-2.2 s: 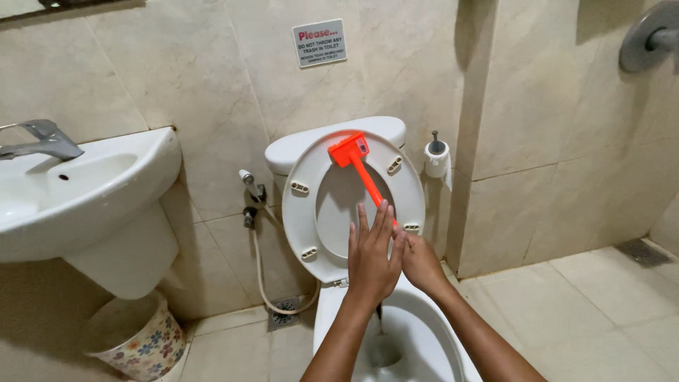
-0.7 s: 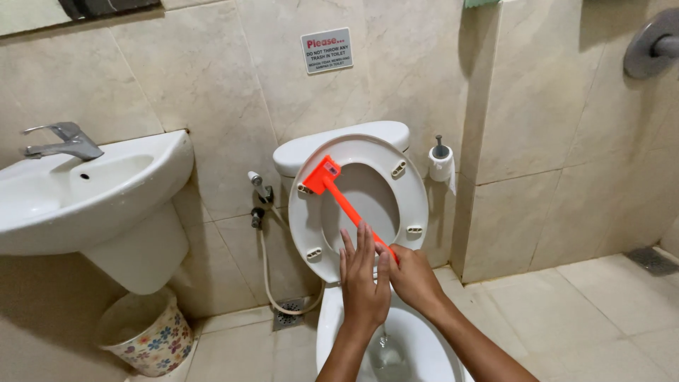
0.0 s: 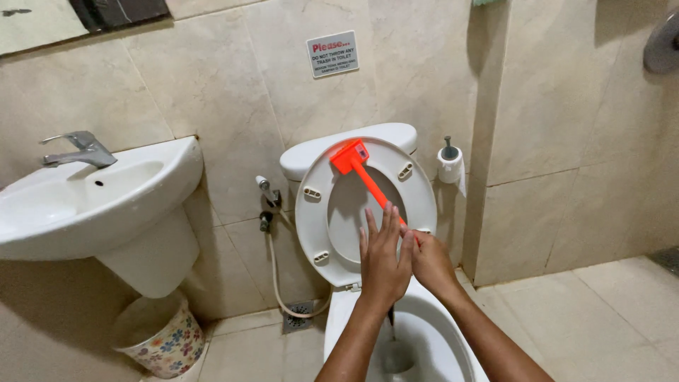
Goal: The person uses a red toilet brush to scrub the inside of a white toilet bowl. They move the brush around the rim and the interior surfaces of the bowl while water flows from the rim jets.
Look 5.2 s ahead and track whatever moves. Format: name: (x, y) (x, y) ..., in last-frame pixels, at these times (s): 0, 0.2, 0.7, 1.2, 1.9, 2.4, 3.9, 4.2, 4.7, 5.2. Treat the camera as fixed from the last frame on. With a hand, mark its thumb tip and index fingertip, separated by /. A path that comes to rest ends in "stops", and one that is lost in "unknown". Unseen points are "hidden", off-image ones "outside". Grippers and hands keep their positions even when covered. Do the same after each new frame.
red toilet brush: (369, 183) (391, 182) (364, 190) (358, 195) (416, 195) (376, 187) (419, 201) (386, 195) (346, 215) (408, 194)
left hand: (410, 235)/(393, 208) (432, 235)/(418, 206) (401, 244)/(386, 217) (399, 248)/(383, 221) (458, 249)/(442, 221) (411, 243)/(397, 214) (455, 258)/(442, 230) (418, 256)/(406, 226) (383, 270)/(370, 242) (447, 256)/(437, 227)
right hand: (405, 237)/(400, 231) (425, 234)/(419, 226) (396, 242)/(390, 237) (396, 247)/(391, 245) (445, 252)/(434, 242) (405, 236)/(403, 260) (443, 256)/(435, 276) (409, 255)/(402, 245) (381, 265)/(372, 261) (439, 255)/(430, 254)

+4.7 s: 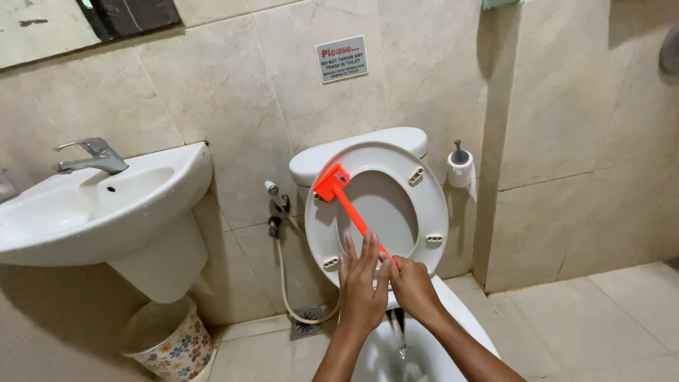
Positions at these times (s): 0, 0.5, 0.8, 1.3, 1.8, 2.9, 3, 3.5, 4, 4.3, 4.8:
red toilet brush: (349, 208) (413, 186) (431, 196) (394, 181) (358, 203) (436, 192) (437, 194) (439, 191) (420, 189) (381, 193) (369, 202)
left hand: (387, 262)/(373, 234) (453, 248)/(442, 218) (470, 258)/(459, 230) (426, 239)/(417, 211) (396, 253)/(384, 226) (465, 249)/(463, 226) (465, 249)/(462, 228) (461, 238)/(461, 223) (439, 243)/(438, 220) (409, 247)/(405, 222) (401, 248)/(397, 224)
right hand: (385, 258)/(377, 255) (445, 248)/(436, 247) (457, 259)/(447, 252) (423, 240)/(415, 228) (396, 250)/(401, 271) (460, 250)/(448, 273) (461, 250)/(447, 271) (454, 250)/(441, 265) (434, 243)/(419, 264) (411, 245)/(408, 272) (401, 250)/(404, 272)

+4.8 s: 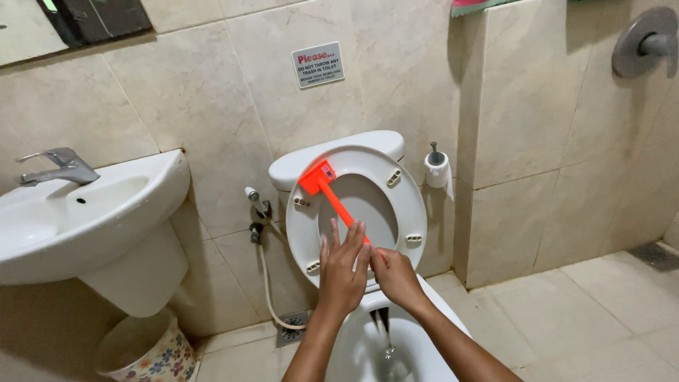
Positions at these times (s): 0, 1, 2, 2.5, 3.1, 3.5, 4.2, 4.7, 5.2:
red toilet brush: (336, 204) (369, 191) (369, 192) (405, 200) (333, 208) (343, 203) (400, 196) (350, 194) (329, 210)
left hand: (366, 247)/(363, 224) (395, 241)/(389, 218) (402, 241)/(397, 218) (433, 252)/(428, 230) (364, 255)/(360, 232) (373, 254)/(368, 230) (423, 252)/(419, 232) (374, 252)/(367, 229) (361, 263)/(355, 239)
right hand: (369, 249)/(373, 271) (397, 241)/(386, 266) (402, 245)/(399, 266) (427, 255)/(420, 277) (369, 252)/(368, 277) (373, 256)/(367, 269) (407, 264)/(401, 276) (367, 256)/(360, 260) (362, 268)/(356, 274)

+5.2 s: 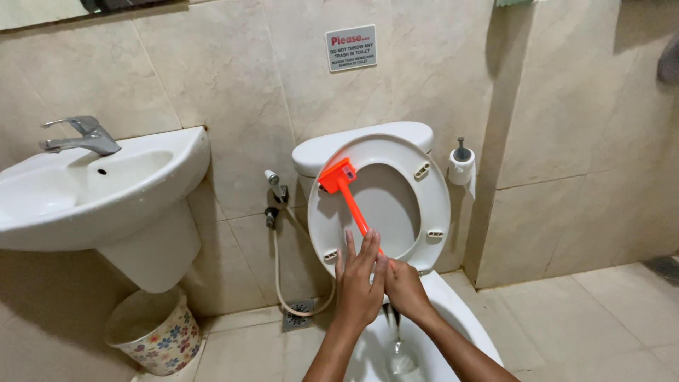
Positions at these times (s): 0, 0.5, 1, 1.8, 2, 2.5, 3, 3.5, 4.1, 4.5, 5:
red toilet brush: (351, 203) (397, 185) (424, 194) (347, 201) (366, 186) (420, 193) (417, 181) (349, 204) (398, 179) (426, 188) (415, 179)
left hand: (383, 259)/(377, 234) (428, 243)/(423, 219) (448, 254)/(444, 232) (381, 254)/(374, 228) (402, 244)/(393, 215) (441, 256)/(438, 232) (438, 240)/(431, 215) (377, 259)/(371, 236) (427, 237)/(421, 213) (451, 250)/(445, 227) (437, 239)/(430, 215)
right hand: (380, 263)/(374, 269) (417, 248)/(408, 257) (434, 257)/(421, 274) (377, 258)/(370, 265) (393, 249)/(384, 244) (413, 263)/(409, 260) (417, 242)/(405, 240) (374, 262)/(372, 278) (411, 244)/(402, 251) (437, 250)/(419, 259) (421, 244)/(410, 257)

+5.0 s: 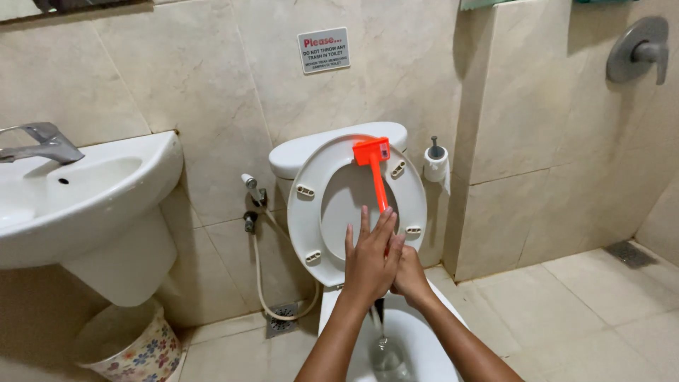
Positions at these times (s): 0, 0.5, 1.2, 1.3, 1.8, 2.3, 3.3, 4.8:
red toilet brush: (378, 180) (320, 209) (389, 189) (393, 193) (383, 183) (330, 199) (319, 265) (326, 260)
left hand: (401, 239)/(394, 215) (352, 262)/(344, 237) (414, 248)/(409, 226) (417, 254)/(412, 232) (401, 239)/(395, 217) (364, 252)/(355, 228) (356, 314)/(345, 287) (367, 297)/(351, 273)
right hand: (388, 244)/(379, 257) (350, 263)/(354, 284) (397, 257)/(392, 261) (396, 262)/(395, 261) (388, 246)/(380, 256) (360, 256)/(352, 264) (357, 312)/(358, 315) (369, 294)/(378, 305)

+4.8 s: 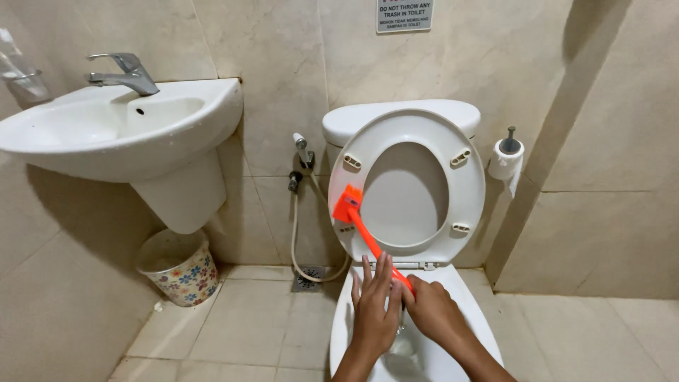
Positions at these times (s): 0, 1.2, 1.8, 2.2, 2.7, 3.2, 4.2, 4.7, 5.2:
red toilet brush: (366, 236) (377, 220) (380, 233) (381, 247) (379, 245) (379, 246) (380, 240) (376, 240) (375, 244)
left hand: (397, 285)/(388, 256) (421, 259)/(402, 233) (422, 268)/(405, 245) (424, 282)/(403, 259) (423, 282)/(402, 256) (424, 287)/(401, 259) (416, 275)/(391, 247) (415, 276)/(389, 251) (416, 283)/(388, 257)
right hand: (401, 282)/(407, 296) (418, 256)/(424, 259) (418, 265)/(421, 276) (416, 280)/(423, 289) (417, 280)/(423, 291) (416, 283)/(424, 297) (416, 272)/(415, 269) (413, 273)/(415, 282) (410, 280)/(416, 288)

